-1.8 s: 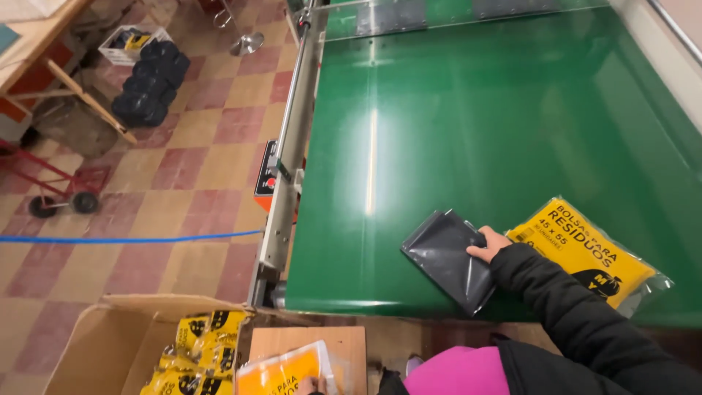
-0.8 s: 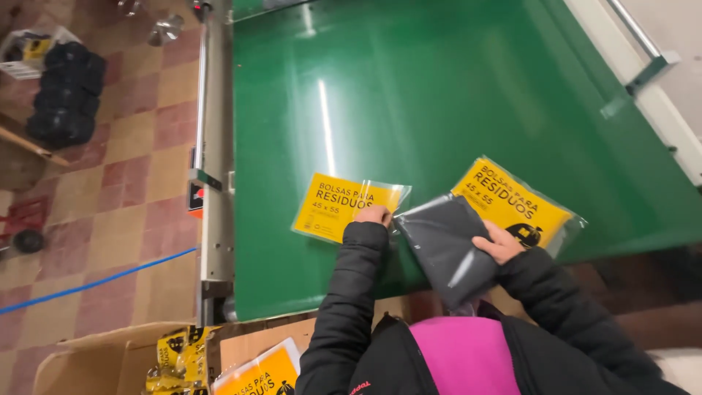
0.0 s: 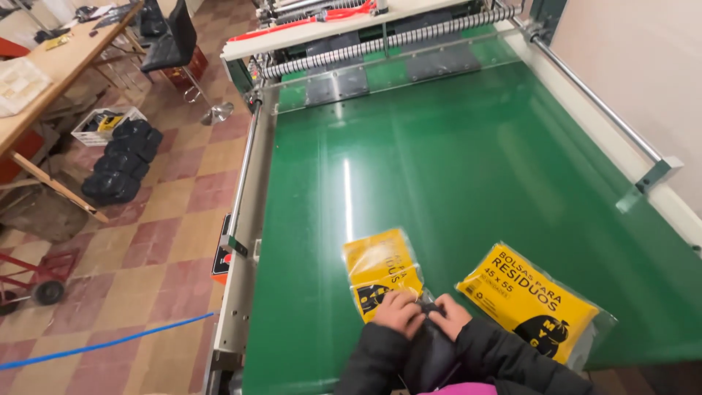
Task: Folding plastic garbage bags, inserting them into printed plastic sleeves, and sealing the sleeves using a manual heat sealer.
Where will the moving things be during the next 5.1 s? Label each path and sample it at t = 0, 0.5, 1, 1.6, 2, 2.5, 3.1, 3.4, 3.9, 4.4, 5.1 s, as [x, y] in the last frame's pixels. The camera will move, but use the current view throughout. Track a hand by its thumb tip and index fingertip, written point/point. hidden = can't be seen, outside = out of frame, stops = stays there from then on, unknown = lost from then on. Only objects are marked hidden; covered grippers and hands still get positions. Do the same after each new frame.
yellow printed plastic sleeve: [382, 272] [383, 288] [423, 246] [481, 259] [479, 263] [485, 270] [493, 284] [541, 277] outside outside outside
yellow printed pack of garbage bags: [532, 305] [532, 305] [532, 305] [532, 305] [532, 305] hidden hidden hidden outside outside outside
left hand: [422, 315]/[417, 309] [371, 334]/[366, 331] [386, 267]/[381, 265] [503, 258]/[490, 237] [512, 276]/[483, 242] [519, 286]/[489, 252] [523, 304]/[493, 270] [547, 294]/[522, 236] outside/[646, 393] outside outside
right hand: [430, 314]/[433, 301] [431, 303]/[434, 305] [462, 225]/[462, 232] [540, 272]/[544, 273] [535, 271]/[539, 273] [533, 278]/[542, 286] [553, 280]/[557, 280] [554, 272]/[562, 268] outside outside outside

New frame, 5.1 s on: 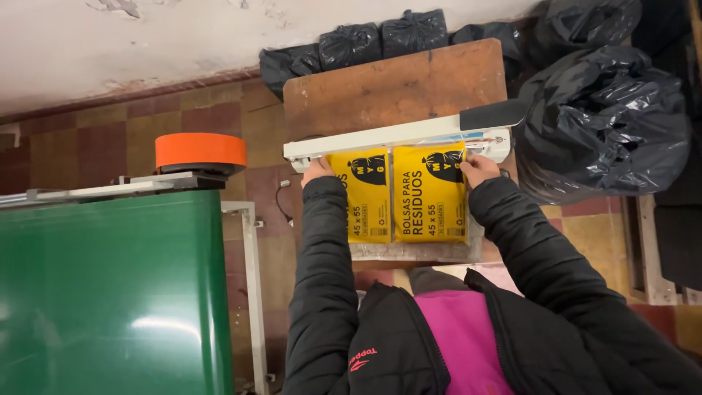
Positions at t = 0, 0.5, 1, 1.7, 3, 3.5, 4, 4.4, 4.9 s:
yellow printed plastic sleeve: [430, 192] [437, 192] [429, 210] stops
yellow printed pack of garbage bags: [358, 195] [360, 193] [347, 211] stops
white heat sealer arm with black handle: [404, 132] [404, 132] [399, 139] [406, 117] [390, 149] stops
left hand: [325, 154]/[324, 162] [376, 177]/[358, 170] [436, 206]/[423, 170] [393, 179]/[376, 161] [388, 202]/[347, 178] [389, 206]/[345, 181] [414, 213]/[380, 184] [448, 231]/[426, 192] [443, 241]/[419, 196]
right hand: [462, 163]/[462, 162] [453, 158]/[459, 154] [419, 131]/[435, 124] [444, 114]/[455, 106] [422, 144]/[435, 139] stops

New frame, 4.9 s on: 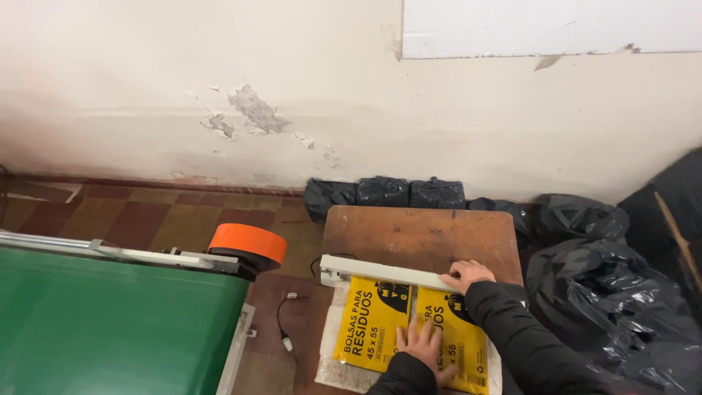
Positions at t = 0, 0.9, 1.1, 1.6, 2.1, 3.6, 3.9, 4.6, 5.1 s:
yellow printed plastic sleeve: [452, 338] [452, 338] [465, 338] [435, 322] outside hidden hidden hidden hidden
yellow printed pack of garbage bags: [373, 323] [393, 326] [394, 330] [328, 352] outside hidden hidden hidden hidden
white heat sealer arm with black handle: [412, 276] [431, 265] [431, 265] [431, 265] hidden hidden hidden hidden hidden
left hand: [456, 375]/[435, 324] [386, 326]/[358, 317] [382, 330]/[368, 325] [332, 356]/[317, 355] outside outside outside outside outside
right hand: [443, 277]/[454, 275] [468, 314]/[479, 311] [484, 341]/[499, 327] [453, 324]/[453, 304] outside outside outside outside outside

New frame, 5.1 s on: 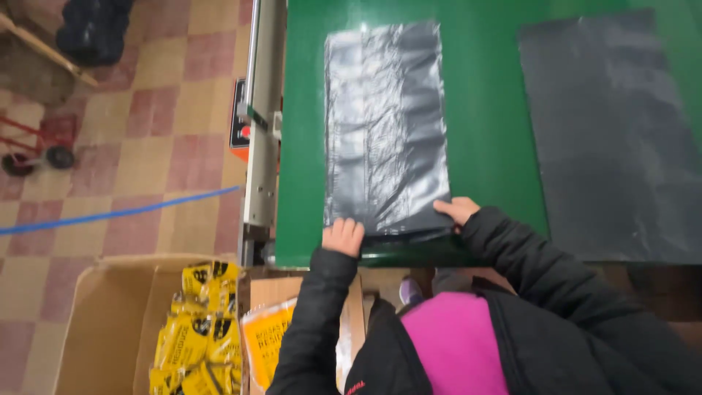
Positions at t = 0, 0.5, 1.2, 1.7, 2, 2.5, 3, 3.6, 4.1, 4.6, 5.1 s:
glossy black garbage bag stack: [386, 134] [437, 137] [440, 128] [439, 127] [451, 134] [454, 134] [466, 168] [499, 162] [469, 124] stops
black garbage bag stack: [612, 137] [612, 137] [612, 137] [612, 137] [612, 137] [612, 137] [612, 137] [612, 137] [604, 124] [559, 125] [546, 99]
left hand: [357, 233]/[357, 228] [385, 235]/[386, 226] [382, 134]/[379, 128] [378, 123]/[370, 123] [370, 115]/[368, 111] [414, 188]/[397, 134] [406, 193]/[416, 195] [505, 201]/[496, 167] [580, 241]/[588, 217] [504, 121]/[498, 128] [506, 86]/[498, 80]
right hand: [436, 200]/[445, 215] [502, 226]/[515, 237] [472, 65]/[479, 50] [497, 147]/[486, 135] [485, 163]/[492, 160] [486, 126]/[504, 86] [452, 221]/[444, 215] [680, 189]/outside outside [657, 73]/[665, 80] [588, 21]/[613, 17]

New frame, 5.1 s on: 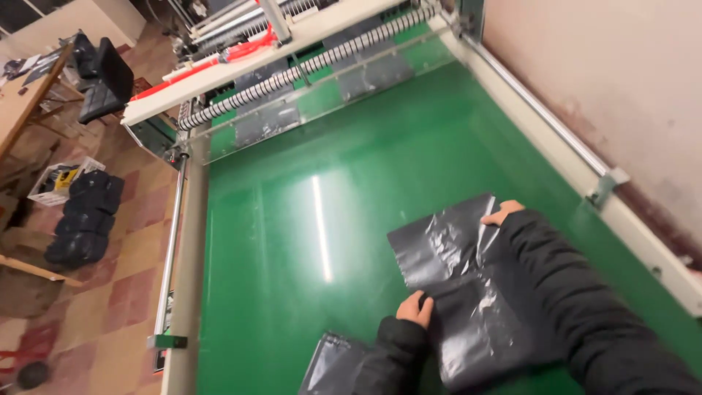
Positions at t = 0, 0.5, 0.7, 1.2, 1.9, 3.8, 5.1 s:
black garbage bag stack: [477, 287] [504, 353] [508, 360] [540, 381] [575, 386] [604, 350] outside
yellow printed plastic sleeve: hidden hidden hidden hidden hidden outside [447, 319]
left hand: [432, 298]/[423, 289] [418, 328]/[425, 326] [426, 341]/[416, 339] outside [517, 339]/[502, 332] outside [483, 355]/[482, 354]
right hand: [482, 220]/[500, 211] [582, 342]/[568, 327] [598, 373]/[582, 359] outside outside [616, 355]/[642, 359] outside/[493, 371]

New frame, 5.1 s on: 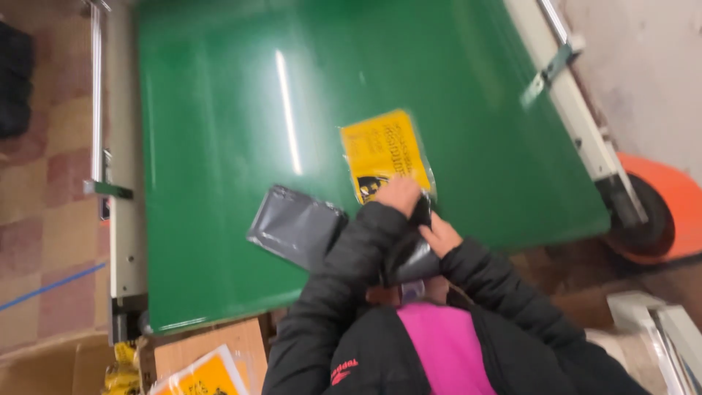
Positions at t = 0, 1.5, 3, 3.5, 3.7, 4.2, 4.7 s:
glossy black garbage bag stack: [297, 227] [297, 227] [334, 244] [385, 224] [388, 227] [382, 278] [354, 258]
black garbage bag stack: [415, 247] [402, 264] hidden hidden hidden hidden hidden
yellow printed plastic sleeve: [386, 156] [394, 210] [353, 255] stops
yellow printed plastic sleeve: [201, 376] [201, 376] [201, 376] [192, 378] [188, 387] [266, 248] [273, 208]
left hand: [412, 191]/[411, 191] [367, 246]/[360, 247] [266, 282]/[259, 282] [237, 351]/[234, 355] [218, 368]/[219, 365] [312, 255]/[309, 255] [316, 228]/[311, 225]
right hand: [419, 226]/[419, 206] [436, 243]/[440, 253] [364, 212]/[366, 192] [407, 216]/[421, 207] [407, 216]/[424, 205] [407, 262]/[404, 252] [383, 256]/[384, 244]

